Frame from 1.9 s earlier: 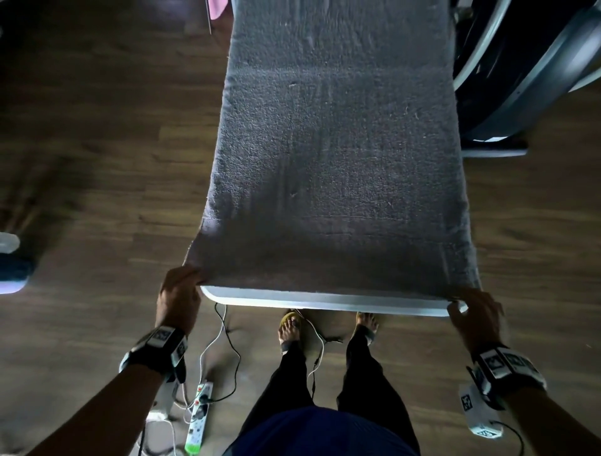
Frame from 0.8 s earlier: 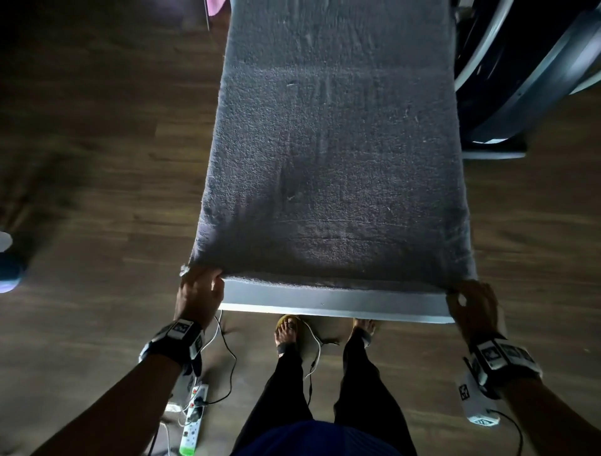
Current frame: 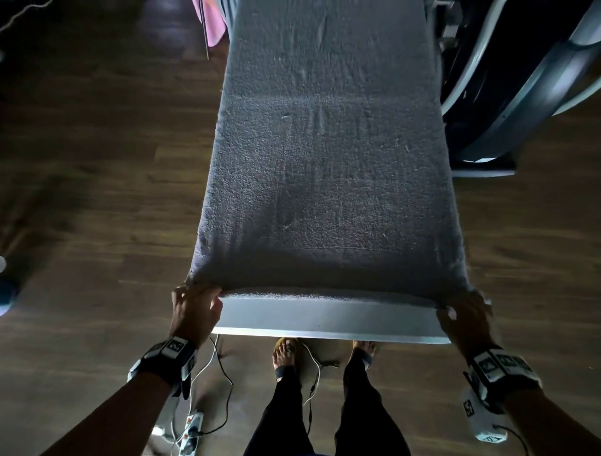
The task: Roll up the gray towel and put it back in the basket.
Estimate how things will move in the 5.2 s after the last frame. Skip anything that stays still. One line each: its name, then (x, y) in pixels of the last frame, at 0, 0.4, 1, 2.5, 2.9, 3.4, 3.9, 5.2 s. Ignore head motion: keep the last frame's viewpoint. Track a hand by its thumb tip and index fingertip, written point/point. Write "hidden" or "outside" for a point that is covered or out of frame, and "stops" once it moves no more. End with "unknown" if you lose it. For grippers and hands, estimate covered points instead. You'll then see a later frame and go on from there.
left hand: (215, 299)/(219, 298) (213, 303)/(224, 289) (215, 282)/(216, 275) (217, 292)/(227, 275) (232, 288)/(229, 288) (227, 294)/(225, 282) (231, 298)/(230, 287) (232, 306)/(230, 279)
right hand: (445, 308)/(442, 308) (446, 312)/(442, 303) (445, 301)/(441, 288) (437, 295)/(433, 290) (432, 292)/(427, 289) (435, 299)/(431, 278) (433, 308)/(429, 291) (420, 307)/(423, 278)

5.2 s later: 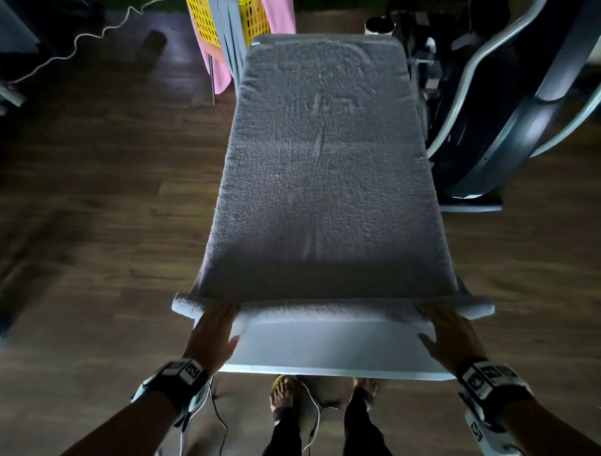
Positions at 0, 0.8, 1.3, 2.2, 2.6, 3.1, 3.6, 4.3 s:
gray towel: (327, 188) (327, 191) (327, 195) (327, 205) (326, 206) (328, 207) (328, 215) (330, 233)
left hand: (234, 341)/(233, 314) (225, 351)/(230, 318) (226, 353)/(231, 324) (244, 336)/(237, 317) (241, 319)/(238, 306) (242, 329)/(237, 311) (240, 357)/(238, 326) (251, 321)/(243, 318)
right hand: (419, 342)/(421, 312) (424, 347)/(422, 315) (414, 345)/(417, 312) (416, 338)/(412, 313) (413, 315)/(414, 295) (418, 322)/(412, 310) (410, 352)/(414, 323) (419, 317)/(415, 301)

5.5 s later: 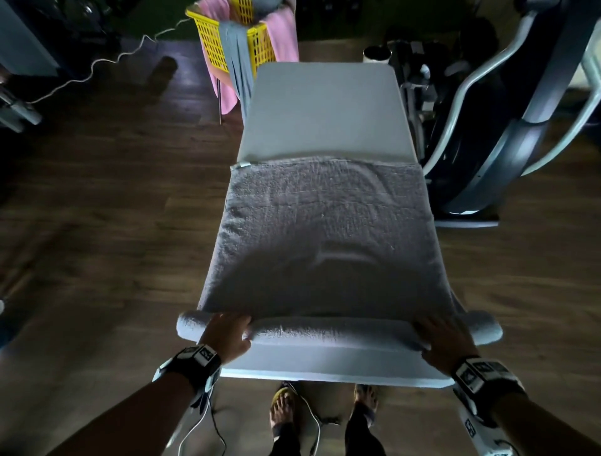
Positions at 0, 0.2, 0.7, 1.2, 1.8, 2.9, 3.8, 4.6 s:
gray towel: (329, 259) (329, 254) (330, 257) (331, 261) (331, 281) (331, 290) (332, 300) (329, 270)
left hand: (246, 344)/(245, 336) (253, 316)/(245, 306) (257, 312)/(248, 311) (258, 329)/(249, 304) (241, 314)/(237, 308) (250, 337)/(248, 309) (248, 329)/(246, 311) (262, 294)/(252, 284)
right hand: (419, 350)/(413, 318) (424, 316)/(417, 305) (421, 307)/(419, 288) (414, 309)/(421, 288) (420, 303)/(415, 293) (403, 328)/(411, 297) (405, 323)/(407, 296) (396, 301)/(404, 286)

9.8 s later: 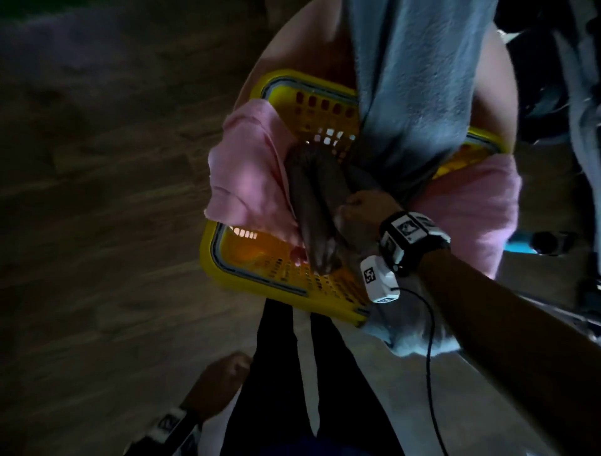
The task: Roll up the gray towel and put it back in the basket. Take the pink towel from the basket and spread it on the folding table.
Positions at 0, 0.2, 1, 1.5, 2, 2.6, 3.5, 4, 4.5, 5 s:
gray towel: (413, 331) (413, 331) (480, 346) hidden hidden hidden hidden hidden hidden hidden

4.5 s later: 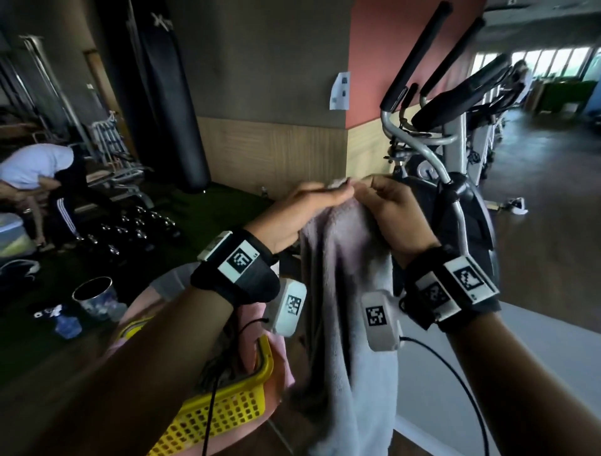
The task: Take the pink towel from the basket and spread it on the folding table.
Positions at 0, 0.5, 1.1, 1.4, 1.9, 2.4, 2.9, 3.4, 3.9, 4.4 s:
gray towel: (349, 320) (333, 330) (334, 323) (333, 312) (327, 296) (313, 296) (319, 283) (326, 283) (329, 286) (328, 312)
left hand: (353, 192)/(360, 202) (338, 206)/(346, 215) (341, 203)/(352, 213) (330, 179)/(338, 196) (321, 175)/(330, 191) (317, 192)/(330, 211) (301, 168)/(313, 180) (320, 184)/(331, 201) (319, 188)/(339, 200) (315, 193)/(331, 205)
right hand: (349, 181)/(352, 203) (338, 203)/(346, 234) (354, 197)/(365, 228) (341, 192)/(353, 229) (331, 178)/(343, 215) (328, 172)/(333, 205) (308, 200)/(323, 230) (327, 173)/(329, 206) (327, 184)/(331, 214) (329, 218)/(334, 243)

